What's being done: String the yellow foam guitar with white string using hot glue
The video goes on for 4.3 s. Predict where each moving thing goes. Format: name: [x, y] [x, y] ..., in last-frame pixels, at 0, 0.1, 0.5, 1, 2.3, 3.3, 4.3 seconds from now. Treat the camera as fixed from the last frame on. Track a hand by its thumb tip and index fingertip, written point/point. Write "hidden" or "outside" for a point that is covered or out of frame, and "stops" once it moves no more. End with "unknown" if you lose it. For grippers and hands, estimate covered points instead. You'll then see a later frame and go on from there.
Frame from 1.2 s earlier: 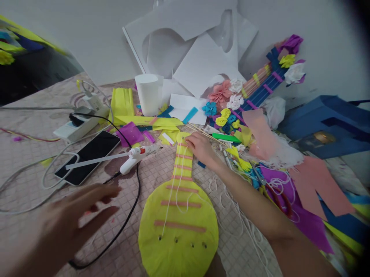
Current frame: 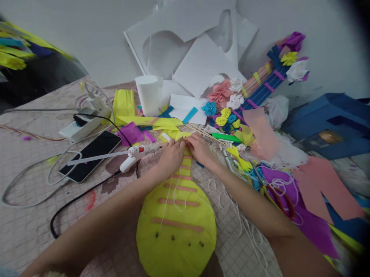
right hand: [187, 142]/[182, 142] [187, 143]/[182, 141] [187, 142]/[182, 143] [190, 147]/[185, 147] [187, 153]/[184, 155] stops

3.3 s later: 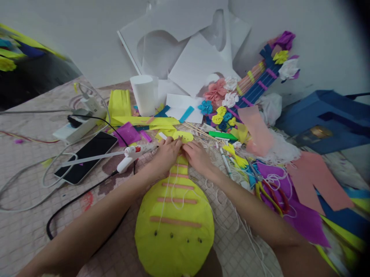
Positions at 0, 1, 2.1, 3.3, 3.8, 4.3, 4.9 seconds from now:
white hot glue gun: [132, 152] [132, 152] [132, 152] [133, 154] [130, 157] [131, 205] outside
white string: [172, 195] [172, 194] [173, 194] [178, 199] [183, 207] [181, 215] [180, 215]
left hand: [177, 150]/[181, 143] [177, 150]/[180, 146] [177, 161]/[186, 157] [130, 168]/[127, 158] [133, 171]/[127, 163] unknown
right hand: [184, 151]/[181, 153] [183, 152]/[180, 154] [184, 164]/[181, 163] [183, 212]/[180, 217] [189, 226]/[185, 231] [186, 237]/[183, 244] [185, 241]/[182, 248]

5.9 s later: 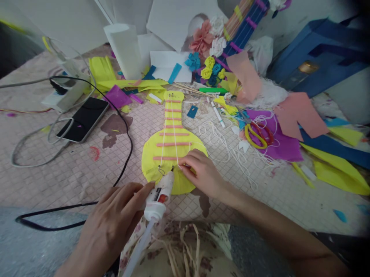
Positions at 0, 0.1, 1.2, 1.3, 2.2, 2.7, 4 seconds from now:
white hot glue gun: [161, 196] [161, 196] [117, 139] [114, 135] [125, 112] stops
right hand: [181, 166]/[179, 169] [181, 166]/[179, 170] [181, 167]/[178, 171] [181, 167]/[178, 171] [180, 170]/[179, 174] [174, 179]/[175, 181] [180, 164]/[180, 166]

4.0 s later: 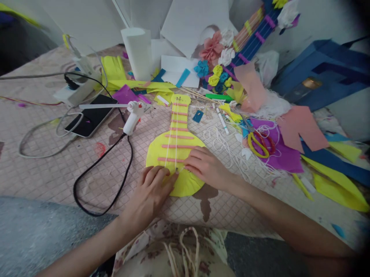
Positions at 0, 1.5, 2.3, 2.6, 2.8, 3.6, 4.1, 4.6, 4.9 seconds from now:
white hot glue gun: [135, 112] [135, 112] [135, 112] [135, 112] [133, 111] [156, 71] [166, 72] [170, 71] [170, 71]
white string: [176, 151] [177, 141] [180, 136] [178, 146] [178, 145] [178, 144] stops
left hand: [167, 187]/[179, 177] [170, 159]/[185, 158] [169, 158]/[183, 154] [131, 135]/[123, 133] [134, 125]/[128, 121] [162, 81]/[160, 90] [166, 81]/[160, 91] [170, 79]/[161, 87] [170, 79]/[161, 87]
right hand: [185, 166]/[185, 168] [179, 138]/[180, 141] [184, 111]/[185, 112] [184, 109]/[185, 110] [182, 110]/[184, 112] [183, 109]/[185, 111] stops

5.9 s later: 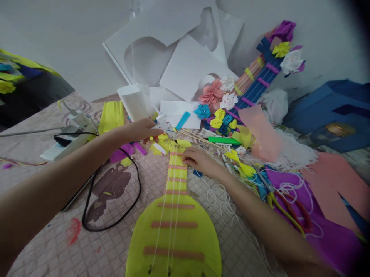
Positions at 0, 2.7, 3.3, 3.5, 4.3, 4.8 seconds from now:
white hot glue gun: [165, 125] hidden [129, 172] [128, 173] [126, 172] [124, 172]
right hand: [184, 161]/[184, 163] [181, 153]/[181, 157] [180, 159]/[177, 162] [180, 159]/[177, 161] [182, 163]/[182, 166] [183, 169]/[183, 171]

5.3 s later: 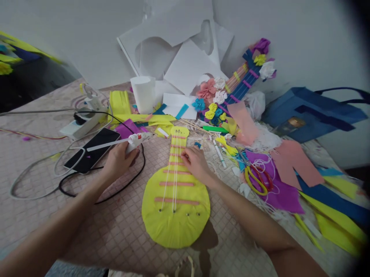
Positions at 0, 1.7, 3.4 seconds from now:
white hot glue gun: [136, 140] hidden [183, 262]
white string: [176, 175] [181, 174] [183, 176]
right hand: [183, 156]/[182, 159] [187, 192]/[188, 196] [188, 191]/[189, 197]

